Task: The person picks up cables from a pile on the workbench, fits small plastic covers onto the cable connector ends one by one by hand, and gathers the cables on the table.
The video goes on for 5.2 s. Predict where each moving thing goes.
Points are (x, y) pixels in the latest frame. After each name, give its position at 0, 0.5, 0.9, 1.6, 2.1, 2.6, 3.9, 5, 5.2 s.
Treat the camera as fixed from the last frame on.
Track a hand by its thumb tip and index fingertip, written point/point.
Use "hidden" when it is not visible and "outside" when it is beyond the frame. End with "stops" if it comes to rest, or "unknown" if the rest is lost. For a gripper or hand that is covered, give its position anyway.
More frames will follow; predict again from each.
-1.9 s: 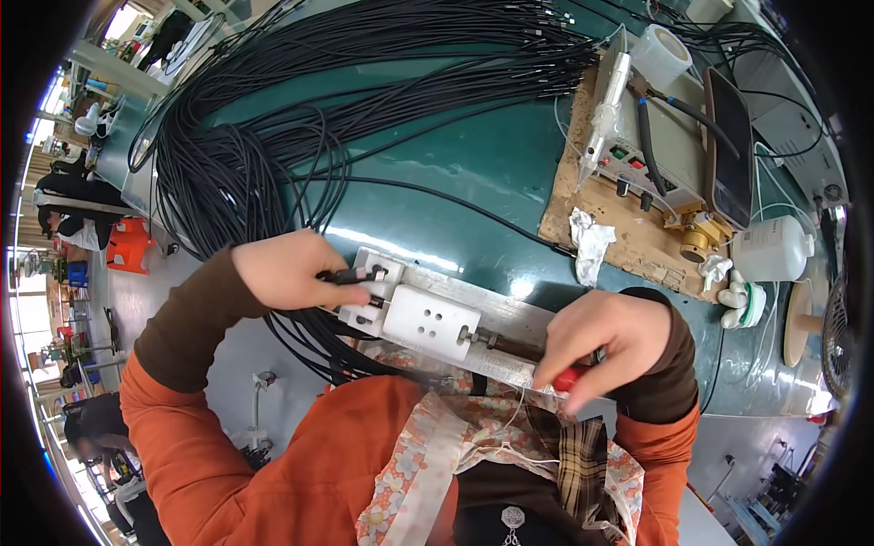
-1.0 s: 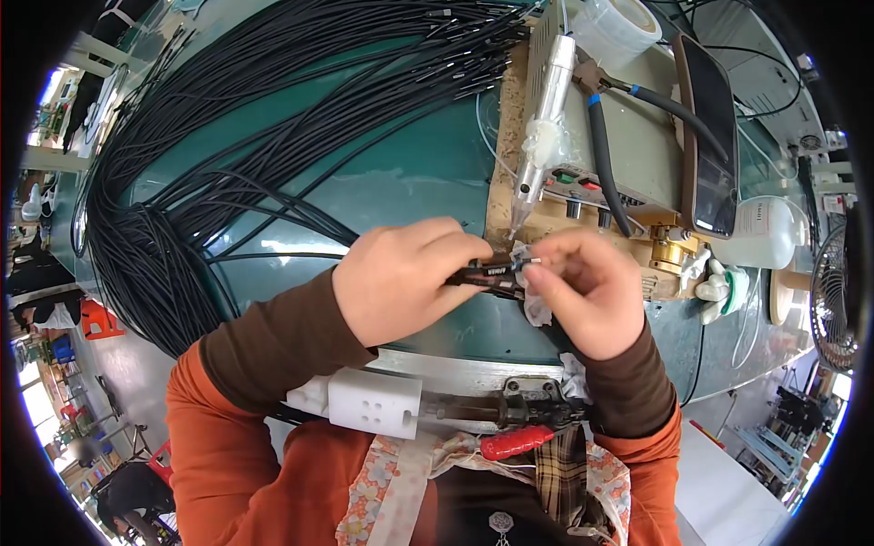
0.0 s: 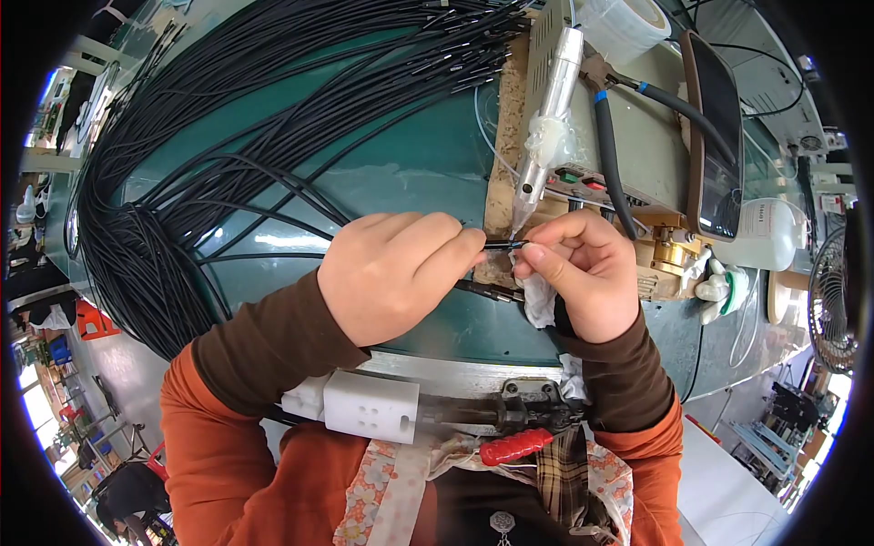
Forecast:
small bunch of black cables: (492, 248) (481, 278) (491, 303) (476, 282) (494, 246) (489, 250) (495, 320) (335, 439) (341, 463)
left hand: (470, 255)/(469, 237) (467, 300)/(474, 280) (475, 310)/(484, 294) (459, 293)/(480, 273) (455, 256)/(482, 235) (460, 254)/(474, 241) (464, 341)/(480, 327) (312, 456)/(319, 443) (280, 445)/(281, 422)
right hand: (526, 253)/(529, 239) (527, 291)/(525, 272) (519, 319)/(519, 306) (515, 299)/(520, 285) (529, 251)/(532, 237) (529, 257)/(530, 242) (512, 340)/(509, 322) (522, 300)/(528, 317) (527, 304)/(530, 318)

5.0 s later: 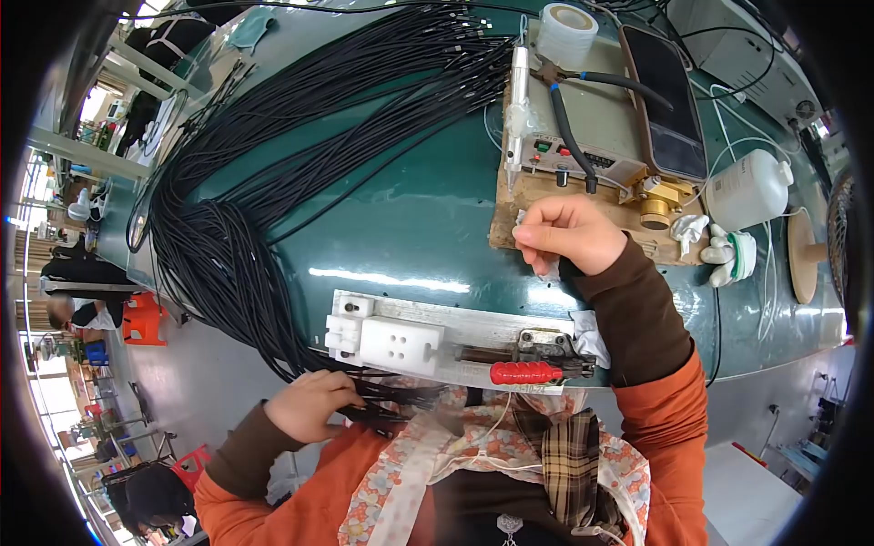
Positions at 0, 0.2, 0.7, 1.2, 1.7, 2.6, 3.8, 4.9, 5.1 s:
bunch of black cables with USB plugs: hidden hidden (414, 133) (340, 74) (476, 237) (488, 245) (486, 236) (470, 259) (473, 257)
left hand: (341, 414)/(351, 399) (315, 367)/(321, 346) (385, 158)/(387, 144) (360, 103)/(357, 119) (450, 220)/(468, 190) (472, 226)/(481, 207) (470, 218)/(476, 201) (468, 238)/(475, 221) (474, 236)/(478, 218)
right hand: (515, 232)/(524, 249) (519, 234)/(525, 249) (520, 237)/(522, 250) (520, 235)/(523, 248) (519, 236)/(512, 222) (520, 228)/(520, 217) (523, 212)/(521, 199) (510, 242)/(502, 224) (514, 245)/(507, 225)

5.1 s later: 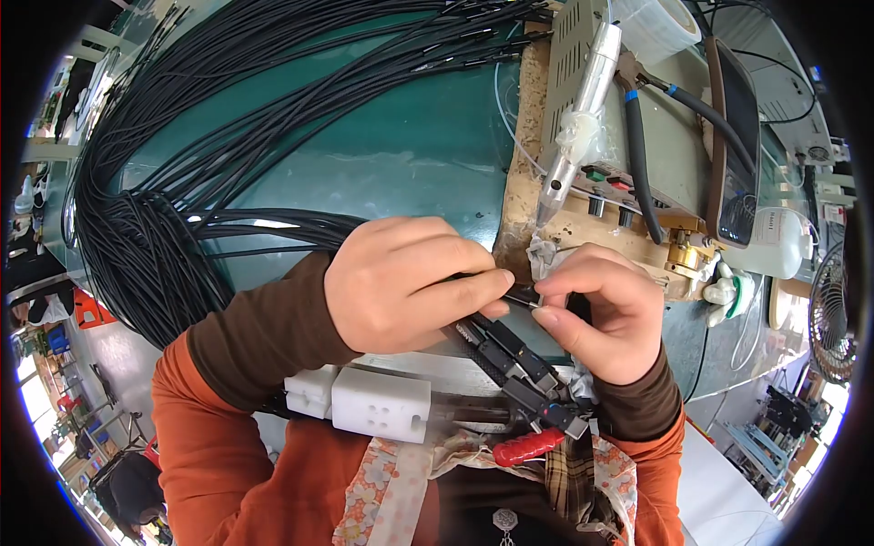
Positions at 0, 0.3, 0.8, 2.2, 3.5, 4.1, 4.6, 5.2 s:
bunch of black cables with USB plugs: (485, 332) (489, 336) (497, 344) (521, 312) (532, 318) (508, 338) (478, 338) (488, 288)
left hand: (484, 294)/(497, 277) (480, 296)/(492, 281) (478, 308)/(497, 292) (470, 309)/(459, 305) (472, 321)/(469, 312) (461, 306)/(461, 302) (482, 300)/(494, 272) (478, 260)/(495, 238)
right hand: (538, 315)/(538, 293) (520, 320)/(521, 298) (512, 324)/(519, 307) (538, 286)/(539, 274) (541, 314)/(522, 276) (520, 315)/(523, 298) (531, 321)/(540, 311) (543, 267)/(545, 252)

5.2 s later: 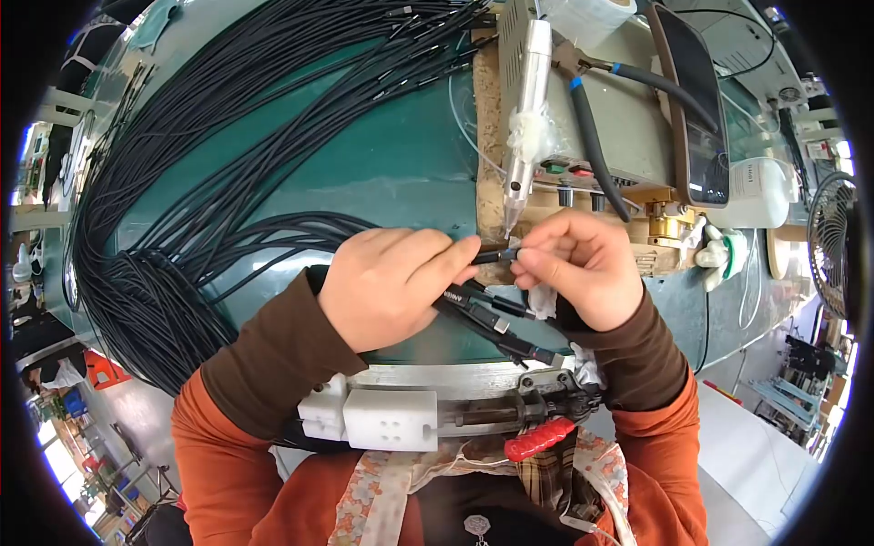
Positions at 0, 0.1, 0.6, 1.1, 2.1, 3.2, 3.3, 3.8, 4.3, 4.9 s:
bunch of black cables with USB plugs: (471, 293) (469, 289) (463, 287) (464, 287) (454, 323) (471, 332) (472, 334) (476, 318) (466, 274) (464, 275)
left hand: (458, 269)/(469, 246) (455, 259)/(468, 235) (454, 257)/(469, 229) (453, 256)/(468, 235) (460, 294)/(474, 276) (465, 305)/(469, 290) (460, 306)/(465, 294) (456, 293)/(466, 283) (449, 249)/(457, 228) (452, 256)/(463, 235)
right hand: (520, 265)/(521, 250) (522, 253)/(521, 238) (527, 246)/(525, 233) (524, 257)/(529, 243) (524, 291)/(516, 273) (516, 322)/(513, 304) (508, 325)/(503, 307) (501, 307)/(495, 291) (527, 242)/(523, 227) (526, 257)/(525, 241)

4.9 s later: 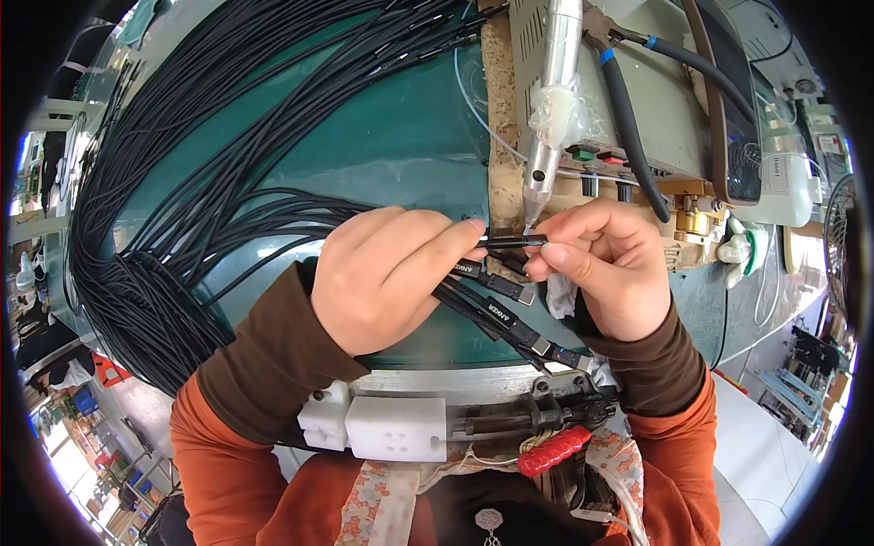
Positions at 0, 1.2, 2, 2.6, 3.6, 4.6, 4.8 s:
bunch of black cables with USB plugs: (475, 277) (474, 319) (494, 276) (498, 270) (508, 325) (490, 331) (488, 327)
left hand: (461, 253)/(474, 230) (475, 282)/(495, 262) (456, 257)/(479, 230) (462, 258)/(482, 233) (477, 301)/(473, 293) (477, 306)/(497, 290) (469, 312)/(491, 295)
right hand: (546, 256)/(546, 237) (526, 310)/(510, 299) (545, 234)/(545, 221) (543, 247)/(551, 231) (519, 331)/(529, 311) unknown

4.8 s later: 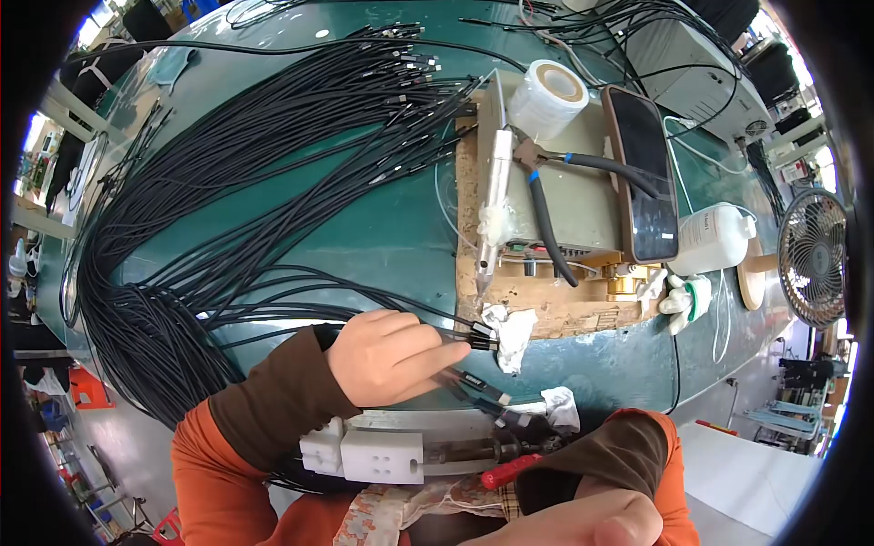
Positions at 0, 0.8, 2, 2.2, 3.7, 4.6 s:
bunch of black cables with USB plugs: (453, 369) (460, 353) (456, 333) (454, 332) (465, 337) (461, 318)
right hand: (627, 545)/outside (499, 367)/(483, 356) (493, 307)/(495, 296) (493, 307)/(495, 294) (499, 357)/(495, 348) (496, 304)/(495, 295)

